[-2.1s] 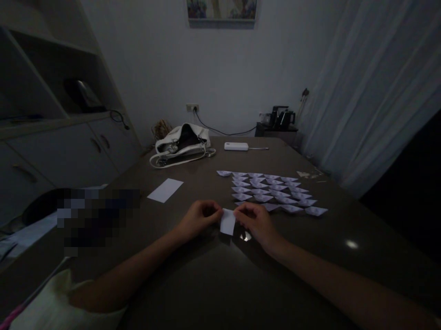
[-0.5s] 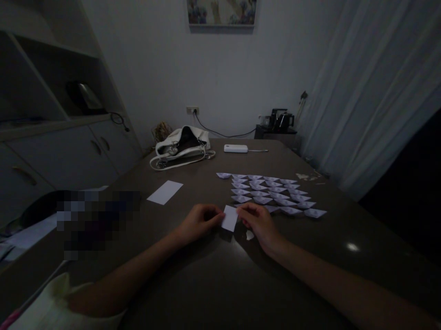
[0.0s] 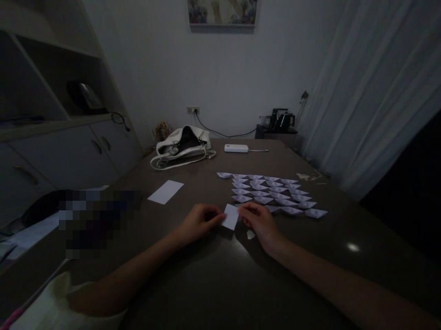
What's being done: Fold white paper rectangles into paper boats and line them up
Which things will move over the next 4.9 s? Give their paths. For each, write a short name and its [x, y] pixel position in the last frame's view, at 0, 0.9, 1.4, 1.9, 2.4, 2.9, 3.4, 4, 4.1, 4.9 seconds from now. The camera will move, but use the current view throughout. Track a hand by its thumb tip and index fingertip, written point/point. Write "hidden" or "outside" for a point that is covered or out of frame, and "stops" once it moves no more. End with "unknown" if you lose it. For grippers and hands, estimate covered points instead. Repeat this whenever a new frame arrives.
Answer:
folded white paper rectangle: [230, 217] [230, 213] [225, 241] [223, 242] [224, 242] [231, 245] stops
left hand: [227, 216]/[223, 224] [224, 211]/[221, 218] [226, 227]/[225, 231] [224, 230]/[225, 229] [224, 229]/[225, 230] [229, 248]/[232, 234] [230, 246]/[227, 239] stops
right hand: [238, 209]/[238, 212] [238, 208]/[240, 212] [230, 221]/[232, 224] [230, 236]/[230, 235] [237, 246]/[237, 245] [237, 231]/[235, 230] [235, 235]/[234, 235] [232, 225]/[232, 226] [233, 224]/[232, 226] [235, 235]/[236, 235]

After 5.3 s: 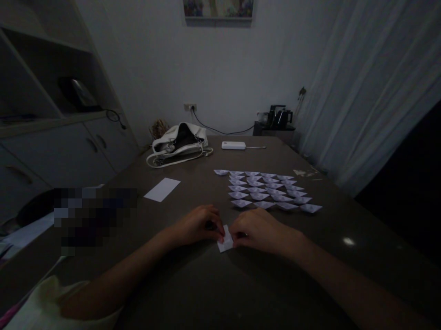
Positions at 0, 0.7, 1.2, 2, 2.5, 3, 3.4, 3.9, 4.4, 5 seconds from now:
folded white paper rectangle: [225, 239] [223, 241] [222, 242] [224, 240] [224, 228] [222, 227] [225, 225] [225, 221] [227, 226] [228, 228]
left hand: [226, 243]/[225, 237] [225, 241]/[224, 236] [224, 242]/[224, 235] [222, 234]/[222, 234] [222, 229]/[225, 226] [226, 239]/[226, 225] [225, 224]/[224, 223] [221, 214]/[222, 218] [221, 223]/[216, 219] [220, 227]/[215, 220]
right hand: [237, 244]/[237, 242] [231, 245]/[234, 245] [230, 250]/[232, 249] [225, 250]/[224, 240] [228, 228]/[226, 229] [225, 226]/[221, 222] [227, 220]/[230, 225] [228, 213]/[229, 215] [231, 220]/[229, 215] [234, 224]/[232, 217]

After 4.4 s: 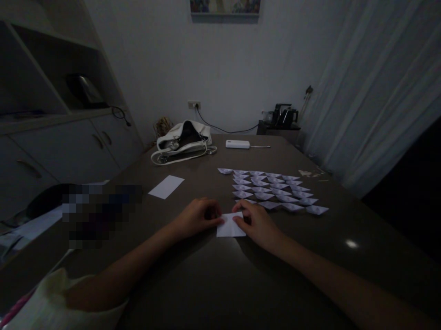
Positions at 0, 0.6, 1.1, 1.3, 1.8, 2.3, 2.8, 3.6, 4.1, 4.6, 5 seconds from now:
left hand: [225, 222]/[219, 217] [224, 226]/[219, 218] [225, 227]/[220, 219] [224, 225]/[219, 217] [225, 226]/[219, 218] [224, 222]/[230, 224] [225, 230]/[233, 229] stops
right hand: [235, 219]/[233, 214] [238, 223]/[236, 216] [240, 223]/[230, 223] [240, 223]/[231, 222] stops

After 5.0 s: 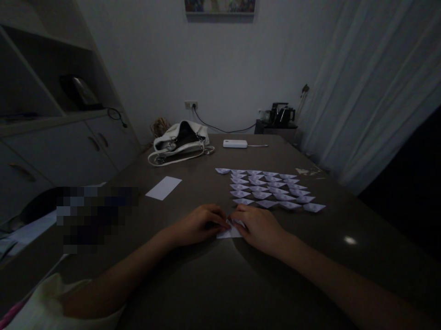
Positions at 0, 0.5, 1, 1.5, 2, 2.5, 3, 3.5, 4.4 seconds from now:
left hand: [223, 229]/[232, 231] [222, 229]/[232, 230] [222, 230]/[233, 230] [222, 230]/[233, 230] [222, 230]/[234, 230] [222, 229]/[233, 230] [223, 229]/[230, 230] [223, 228]/[230, 229] [227, 222]/[227, 221]

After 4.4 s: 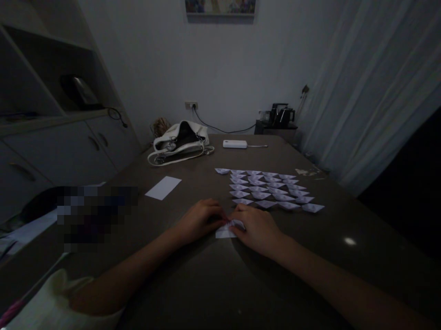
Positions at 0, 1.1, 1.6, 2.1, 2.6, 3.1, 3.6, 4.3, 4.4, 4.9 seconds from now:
left hand: [226, 222]/[227, 221] [222, 226]/[227, 223] [218, 229]/[226, 223] [222, 225]/[224, 226] [221, 226]/[224, 223] [221, 226]/[221, 222] [220, 225]/[215, 223] stops
right hand: [233, 227]/[229, 222] [234, 227]/[229, 222] [234, 226]/[229, 222] [233, 226]/[229, 222] [234, 226]/[232, 219] [234, 224]/[232, 222] [225, 220]/[228, 218] [229, 216]/[231, 221] stops

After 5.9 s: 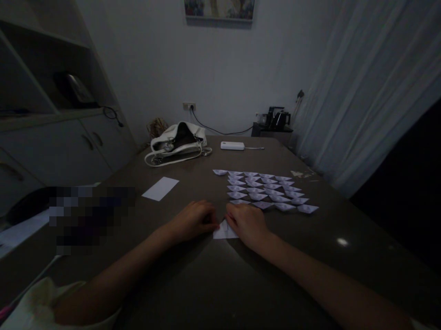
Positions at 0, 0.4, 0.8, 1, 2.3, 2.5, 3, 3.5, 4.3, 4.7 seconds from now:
left hand: [218, 226]/[212, 224] [218, 225]/[212, 224] [216, 230]/[212, 228] [215, 230]/[215, 227] [219, 235]/[227, 230] stops
right hand: [229, 216]/[230, 217] [224, 222]/[225, 224] [222, 224]/[225, 226] [222, 225]/[224, 226] [235, 222]/[230, 222] [235, 225]/[231, 226] [234, 228]/[230, 227] [235, 227]/[231, 229] stops

